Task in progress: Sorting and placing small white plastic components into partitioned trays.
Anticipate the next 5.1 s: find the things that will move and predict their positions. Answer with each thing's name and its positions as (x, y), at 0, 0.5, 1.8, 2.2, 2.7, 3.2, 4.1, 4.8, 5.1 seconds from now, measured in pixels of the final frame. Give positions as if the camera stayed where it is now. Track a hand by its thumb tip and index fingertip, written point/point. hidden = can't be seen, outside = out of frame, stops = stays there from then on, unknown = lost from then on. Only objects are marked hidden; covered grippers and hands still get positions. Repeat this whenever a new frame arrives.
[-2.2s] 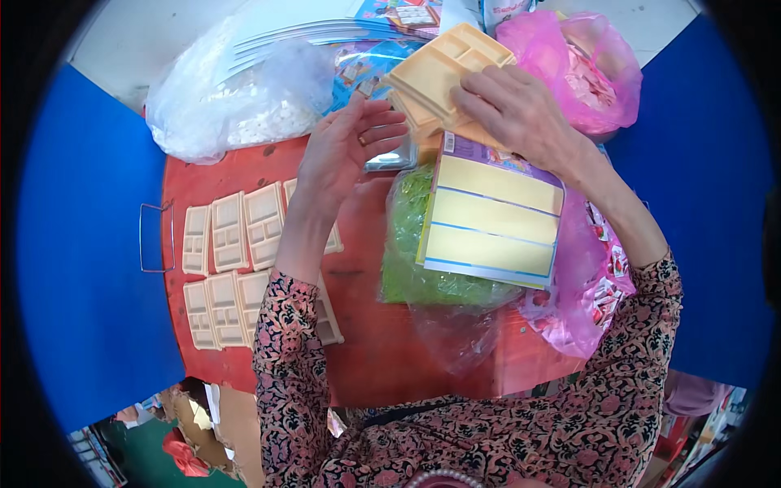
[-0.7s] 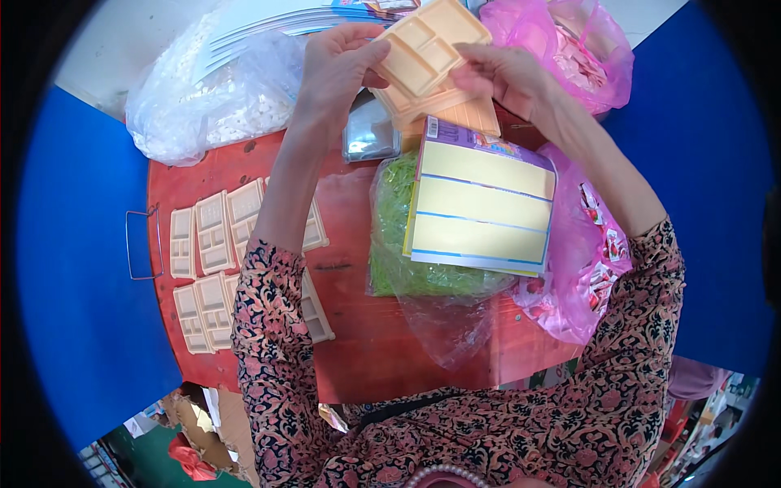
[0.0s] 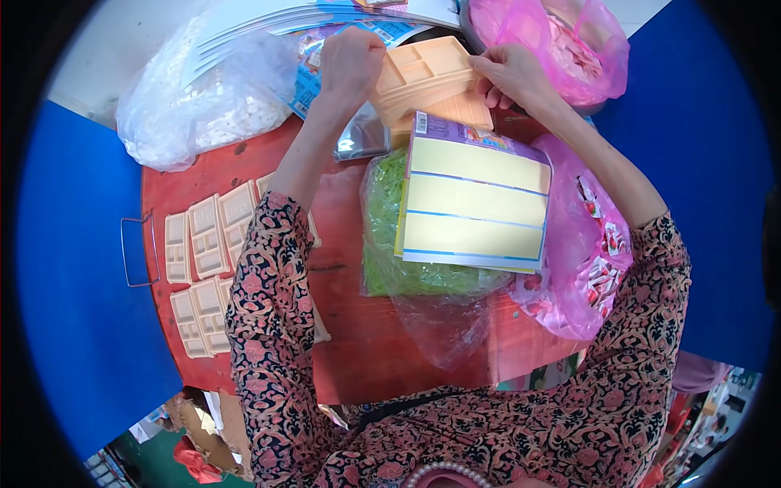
stack of beige partitioned trays: (422, 73) (430, 74) (444, 73) stops
clear bag of white plastic pieces: (201, 100) (201, 100) (181, 124) (209, 111) (213, 118) (220, 120) (263, 133) (238, 110) (253, 119)
handful of small white plastic pieces: hidden hidden hidden hidden hidden hidden hidden (250, 103) (284, 148)
left hand: (380, 49)/(381, 46) (387, 55)/(397, 54) (226, 110)/(212, 107) (230, 127)/(226, 128) (232, 141)/(228, 142) (244, 148)/(236, 148) (245, 167)/(232, 164) (245, 132)/(240, 130) (225, 102)/(217, 97)
right hand: (470, 59)/(477, 79) (469, 52)/(479, 64) (303, 76)/(301, 68) (252, 91)/(249, 84) (239, 93)/(234, 91) (228, 113)/(203, 102) (206, 102)/(214, 84) (241, 125)/(245, 122) (286, 167)/(287, 159)

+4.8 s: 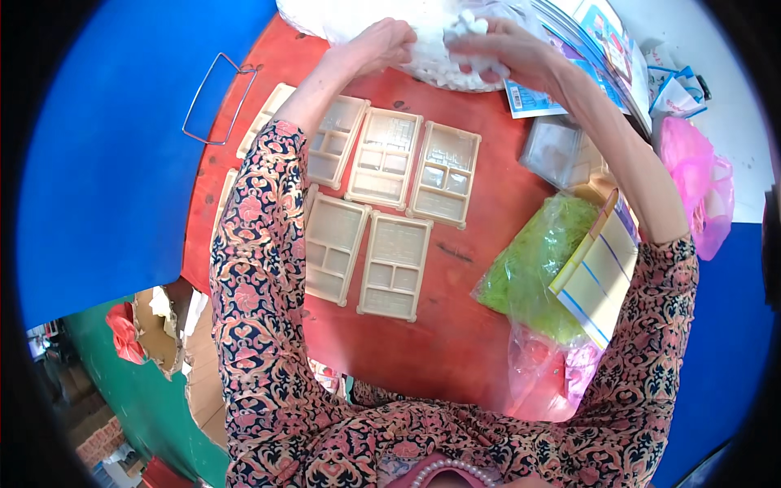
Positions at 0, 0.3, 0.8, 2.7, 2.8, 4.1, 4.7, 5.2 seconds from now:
clear bag of white plastic pieces: (415, 30) (426, 50) (441, 90) (441, 90) (441, 90) hidden hidden hidden
handful of small white plastic pieces: (469, 34) (461, 101) (440, 137) (442, 151) (440, 151) (447, 150) (460, 155) (463, 155)
left hand: (407, 55)/(400, 49) (414, 12)/(410, 2) (403, 92)/(404, 86) (433, 150)/(433, 138) (432, 146)/(430, 135) (420, 128)/(423, 126) (460, 201)/(453, 137) (460, 211)/(464, 150)
right hand: (446, 44)/(443, 45) (453, 119)/(453, 113) (453, 145)/(450, 126) (459, 148)/(458, 141) (458, 146)/(459, 139) (473, 139)/(472, 133) (468, 141)/(467, 138) (482, 185)/(484, 173)

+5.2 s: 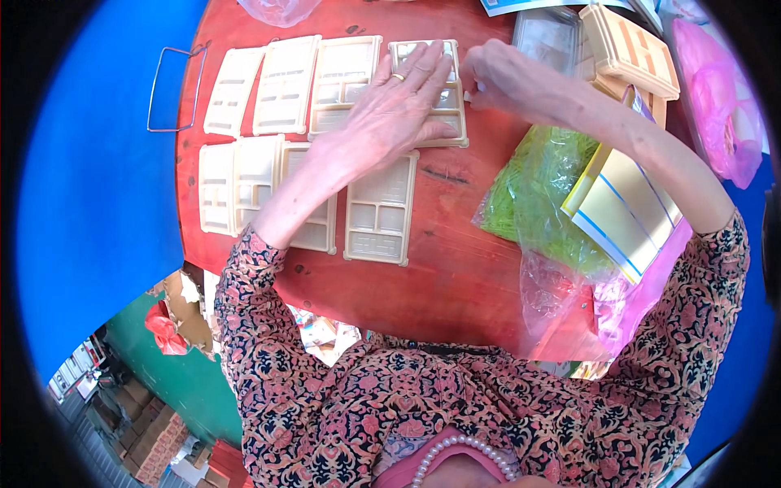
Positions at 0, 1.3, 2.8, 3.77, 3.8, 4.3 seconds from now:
handful of small white plastic pieces: (444, 63) (422, 61) (431, 57) (430, 56) (429, 56) (434, 60)
left hand: (453, 129)/(444, 57) (427, 119)/(422, 68) (428, 117)/(423, 58) (428, 104)/(426, 48) (428, 105)/(425, 48) (421, 111)/(419, 52)
right hand: (475, 95)/(474, 80) (447, 48)/(450, 48) (442, 37)/(440, 36) (432, 47)/(442, 38) (432, 47)/(442, 38) (421, 49)/(430, 41)

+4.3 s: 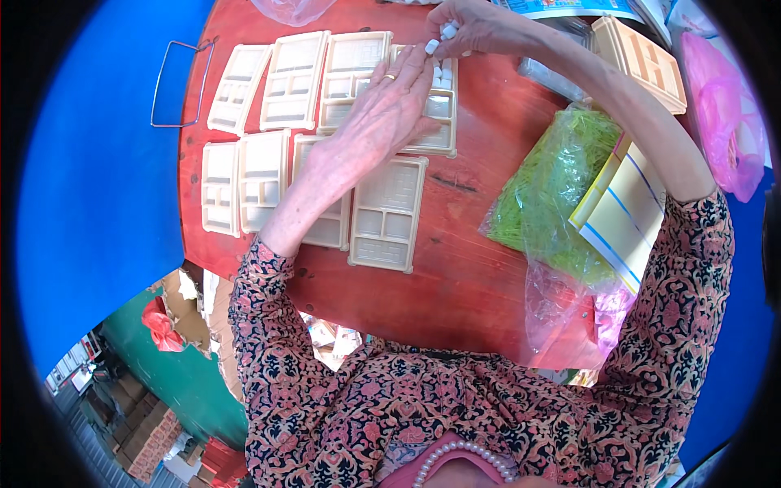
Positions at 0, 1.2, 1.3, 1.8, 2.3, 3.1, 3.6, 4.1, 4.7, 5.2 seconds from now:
handful of small white plastic pieces: (441, 71) (433, 73) (435, 73) (437, 76) (418, 78) stops
handful of small white plastic pieces: hidden hidden hidden hidden hidden hidden (424, 18) (348, 46) (355, 52) (353, 52)
left hand: (423, 119)/(423, 60) (428, 111)/(424, 54) (429, 113)/(425, 56) (429, 116)/(424, 62) (415, 64)/(412, 46) (415, 34)/(414, 28) (346, 56)/(345, 49) (328, 60)/(331, 48) (330, 54)/(332, 41) (332, 59)/(334, 52)
right hand: (425, 57)/(433, 49) (427, 41)/(436, 32) (430, 39)/(438, 32) (444, 46)/(441, 44) (444, 39)/(445, 37) (426, 41)/(428, 38) (414, 41)/(417, 33) (348, 54)/(337, 41) (366, 24)/(354, 24) (388, 50)/(390, 43)

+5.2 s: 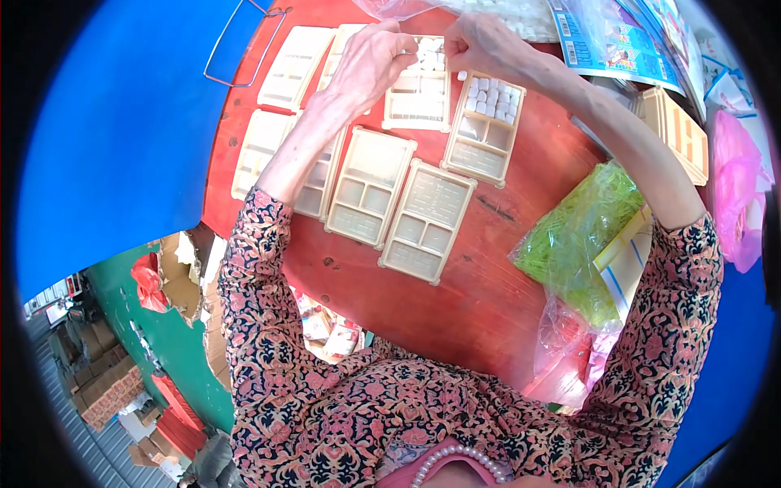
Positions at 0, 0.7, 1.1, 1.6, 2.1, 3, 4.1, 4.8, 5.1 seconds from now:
handful of small white plastic pieces: (427, 56) (424, 53) (427, 51) (434, 55) (422, 59) (416, 56) (414, 50) stops
beige partitioned tray: (419, 84) (420, 81) (419, 79) (399, 80) stops
left hand: (406, 58)/(409, 50) (391, 61)/(389, 59) (396, 60)/(395, 54) (435, 100)/(424, 47) (427, 110)/(418, 51) (417, 98)/(406, 51) (412, 96)/(416, 55) (409, 102)/(408, 59) (410, 100)/(410, 59)
right hand: (460, 63)/(463, 56) (442, 40)/(443, 37) (441, 38)/(440, 37) (441, 44)/(442, 43) (431, 52)/(441, 49) (431, 46)/(433, 46) (429, 42)/(431, 37) (419, 39)/(420, 36) (417, 51)/(422, 50)

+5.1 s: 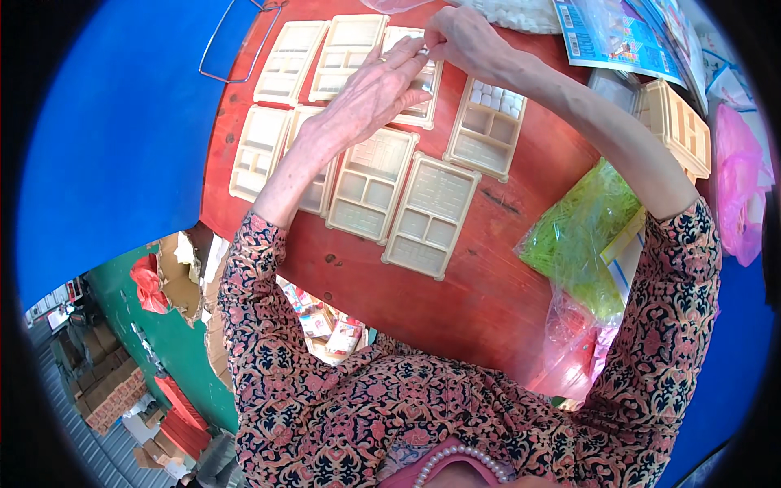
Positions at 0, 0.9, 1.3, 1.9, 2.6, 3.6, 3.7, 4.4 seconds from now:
left hand: (425, 96)/(424, 55) (428, 96)/(420, 51) (425, 102)/(416, 56) (426, 102)/(420, 55) (434, 103)/(429, 50) (378, 39)/(373, 14) (374, 50)/(369, 23) (403, 82)/(397, 38)
right hand: (431, 46)/(436, 45) (430, 37)/(435, 43) (435, 43)/(430, 38) (440, 46)/(441, 47) (463, 14)/(452, 7) outside outside outside

